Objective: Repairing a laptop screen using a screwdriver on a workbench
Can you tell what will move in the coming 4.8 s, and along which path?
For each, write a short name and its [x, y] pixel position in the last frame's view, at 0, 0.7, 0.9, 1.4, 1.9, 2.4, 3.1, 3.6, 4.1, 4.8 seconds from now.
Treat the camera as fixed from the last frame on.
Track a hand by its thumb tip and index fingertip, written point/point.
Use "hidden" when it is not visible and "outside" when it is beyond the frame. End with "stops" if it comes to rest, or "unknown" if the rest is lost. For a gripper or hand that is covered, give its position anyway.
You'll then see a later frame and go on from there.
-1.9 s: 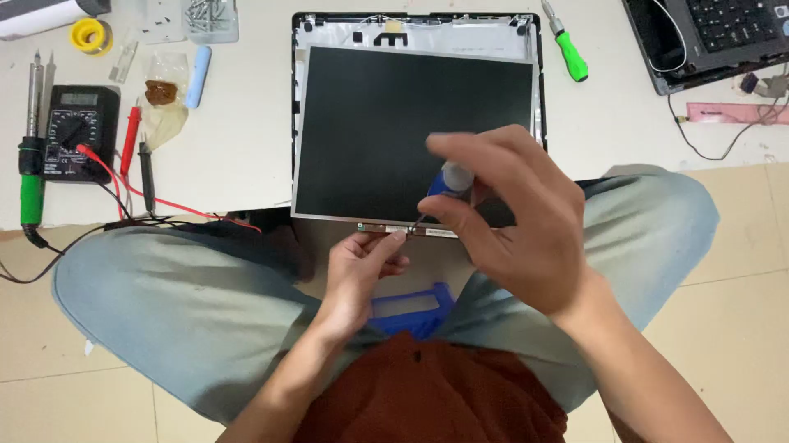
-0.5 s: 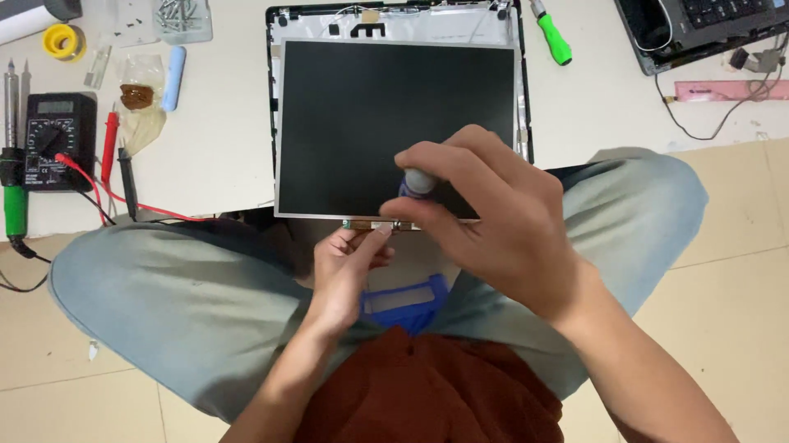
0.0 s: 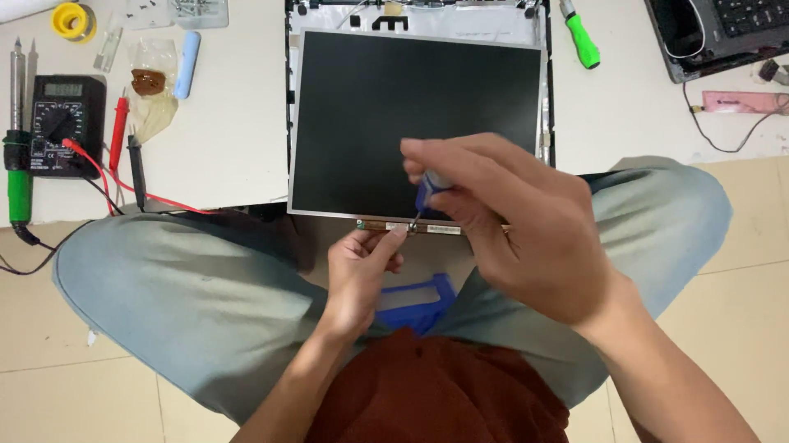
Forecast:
blue and grey screwdriver: [427, 193] [433, 178] [415, 185] [416, 178] [441, 188] [444, 146] [435, 133] [430, 124] [414, 129] [424, 127]
laptop LCD panel: [417, 128] [416, 128] [416, 125] [415, 125] [416, 125] [407, 100] stops
left hand: [400, 230]/[399, 233] [400, 229]/[401, 235] [400, 230]/[402, 233] [400, 229]/[401, 232] [395, 208]/[397, 242] [392, 184]/[401, 201] [397, 201]/[408, 208] stops
right hand: [443, 185]/[414, 152] [410, 186]/[422, 138] [446, 180]/[407, 133] [445, 175]/[413, 138] [423, 201]/[450, 158] [439, 149]/[440, 109] [442, 134]/[430, 81] [452, 122]/[425, 71] [417, 125]/[410, 86] [430, 115]/[425, 84]

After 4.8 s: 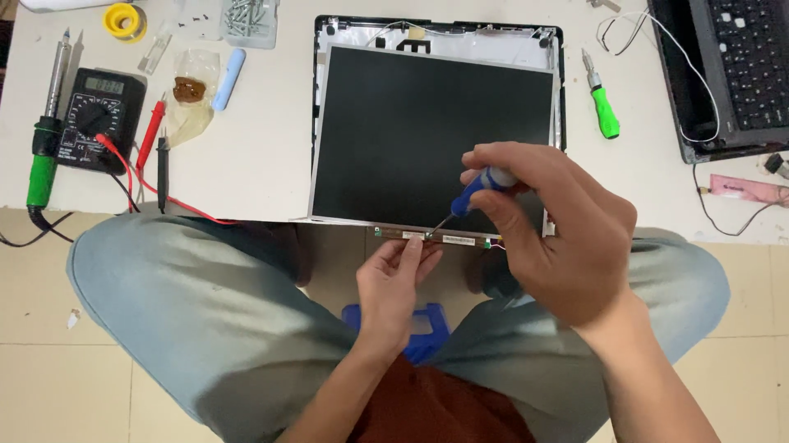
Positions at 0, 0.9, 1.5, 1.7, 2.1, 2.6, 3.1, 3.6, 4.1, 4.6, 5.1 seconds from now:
blue and grey screwdriver: [471, 197] [498, 189] [497, 189] [496, 187] [510, 188] [504, 190] [495, 191] [497, 191] [494, 188] [501, 189] [509, 184]
right hand: [478, 187]/[478, 159] [534, 176]/[535, 143] [531, 173]/[539, 140] [531, 175]/[539, 139] [551, 172]/[548, 139] [543, 179]/[545, 140] [530, 178]/[528, 144] [525, 178]/[534, 145] [525, 173]/[530, 140] [529, 181]/[528, 144] [549, 168]/[555, 131]

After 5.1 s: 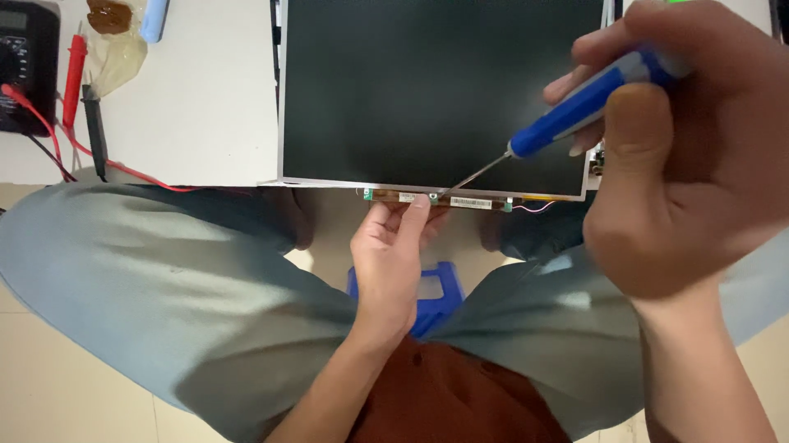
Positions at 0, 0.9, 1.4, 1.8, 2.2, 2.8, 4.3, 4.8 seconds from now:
blue and grey screwdriver: [551, 127] [569, 116] [571, 112] [567, 113] [567, 115] [567, 117] [561, 117] [561, 114]
right hand: [632, 92]/[645, 22] [673, 78]/[665, 20] [663, 62]/[630, 49] [655, 70]/[622, 46] [658, 70]/[625, 48] [657, 78]/[626, 53] [654, 72]/[621, 51] [655, 80]/[638, 36]

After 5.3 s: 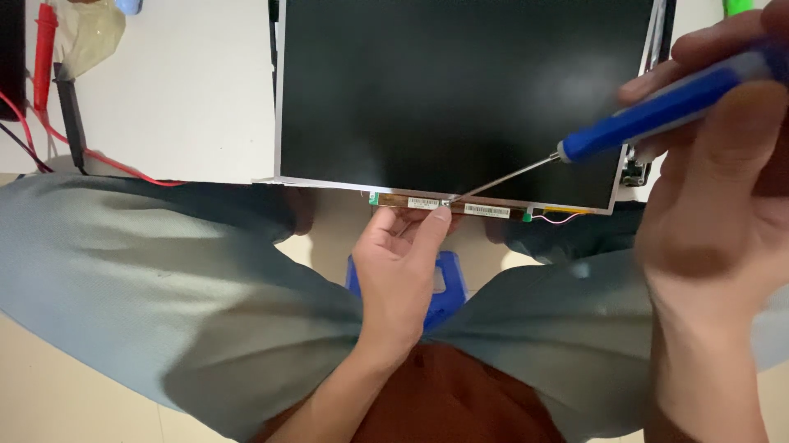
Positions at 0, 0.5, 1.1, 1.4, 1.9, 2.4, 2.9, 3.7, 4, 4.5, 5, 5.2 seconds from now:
blue and grey screwdriver: [613, 133] [612, 130] [631, 130] [634, 131] [640, 131] [640, 130] [635, 146] [624, 141] [623, 142] [629, 141] [639, 141] [644, 141]
laptop LCD panel: [461, 50] [463, 49] [464, 48] [466, 50] [465, 51] [468, 48] [472, 49] [474, 48] [476, 48] [477, 45] [478, 51] [481, 50]
right hand: [749, 107]/[735, 32] [745, 104]/[738, 23] [768, 100]/[769, 27] [754, 102]/[768, 29] [776, 101]/[782, 31] [767, 102]/[768, 29] [765, 111]/[773, 73] [742, 107]/[740, 72] [745, 106]/[738, 73] [750, 108]/[740, 72] [765, 113]/[756, 75] [774, 108]/[759, 73]

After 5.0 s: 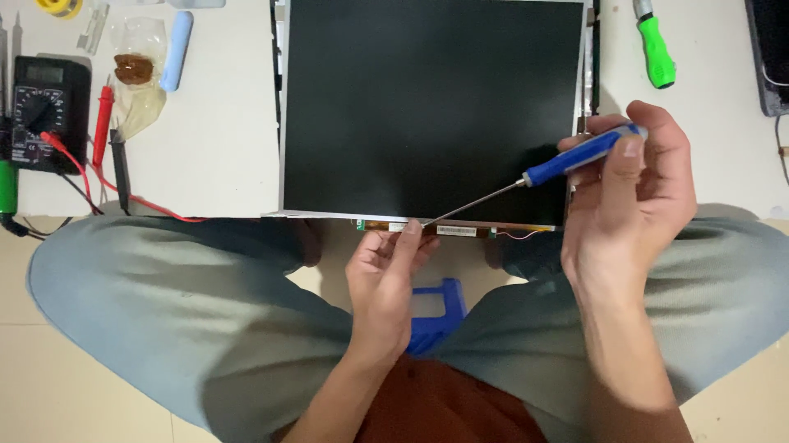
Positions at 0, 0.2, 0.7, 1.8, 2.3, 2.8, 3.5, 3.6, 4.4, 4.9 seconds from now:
blue and grey screwdriver: [554, 167] [556, 167] [558, 166] [591, 157] [573, 165] [562, 160] [554, 160] stops
right hand: [629, 143]/[632, 113] [633, 139]/[633, 112] [637, 135]/[634, 111] [642, 136]/[631, 109] [656, 129]/[646, 114] [637, 121]/[637, 110] [627, 118]/[624, 108] [629, 121]/[624, 108] stops

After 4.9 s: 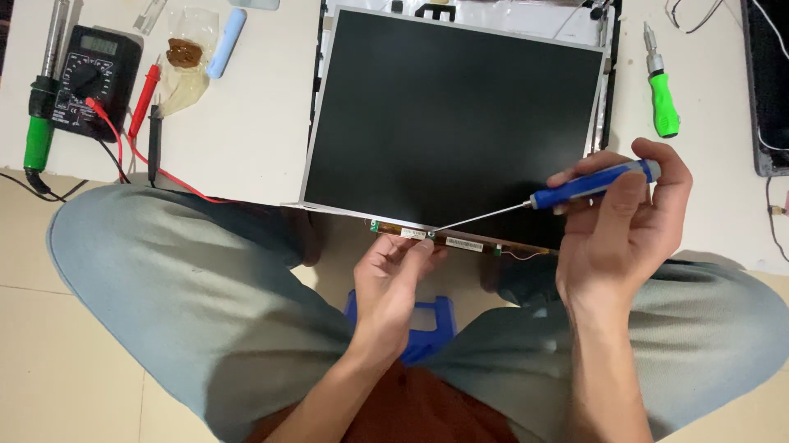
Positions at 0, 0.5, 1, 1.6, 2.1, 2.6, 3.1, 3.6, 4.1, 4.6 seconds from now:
blue and grey screwdriver: [560, 194] [559, 195] [561, 196] [564, 193] [559, 194] [559, 189] [559, 191] [556, 191] [533, 187] [551, 191]
laptop LCD panel: [455, 124] [456, 124] [457, 125] [457, 124] [455, 124] [455, 122] [455, 125] [456, 125] [456, 120] [436, 133]
left hand: [426, 243]/[428, 243] [427, 241]/[431, 241] [428, 240]/[430, 245] [427, 239]/[431, 244] [428, 242]/[429, 239] [426, 239]/[429, 238] [428, 240]/[427, 238] [428, 236]/[430, 235] [411, 228]/[404, 234] [417, 233]/[419, 240]
right hand: [636, 172]/[634, 152] [632, 175]/[631, 150] [640, 177]/[635, 151] [640, 174]/[637, 150] [634, 174]/[634, 150] [632, 167]/[627, 149] [628, 172]/[627, 152] [624, 168]/[618, 152] [496, 104]/[519, 89] [621, 170]/[626, 153]

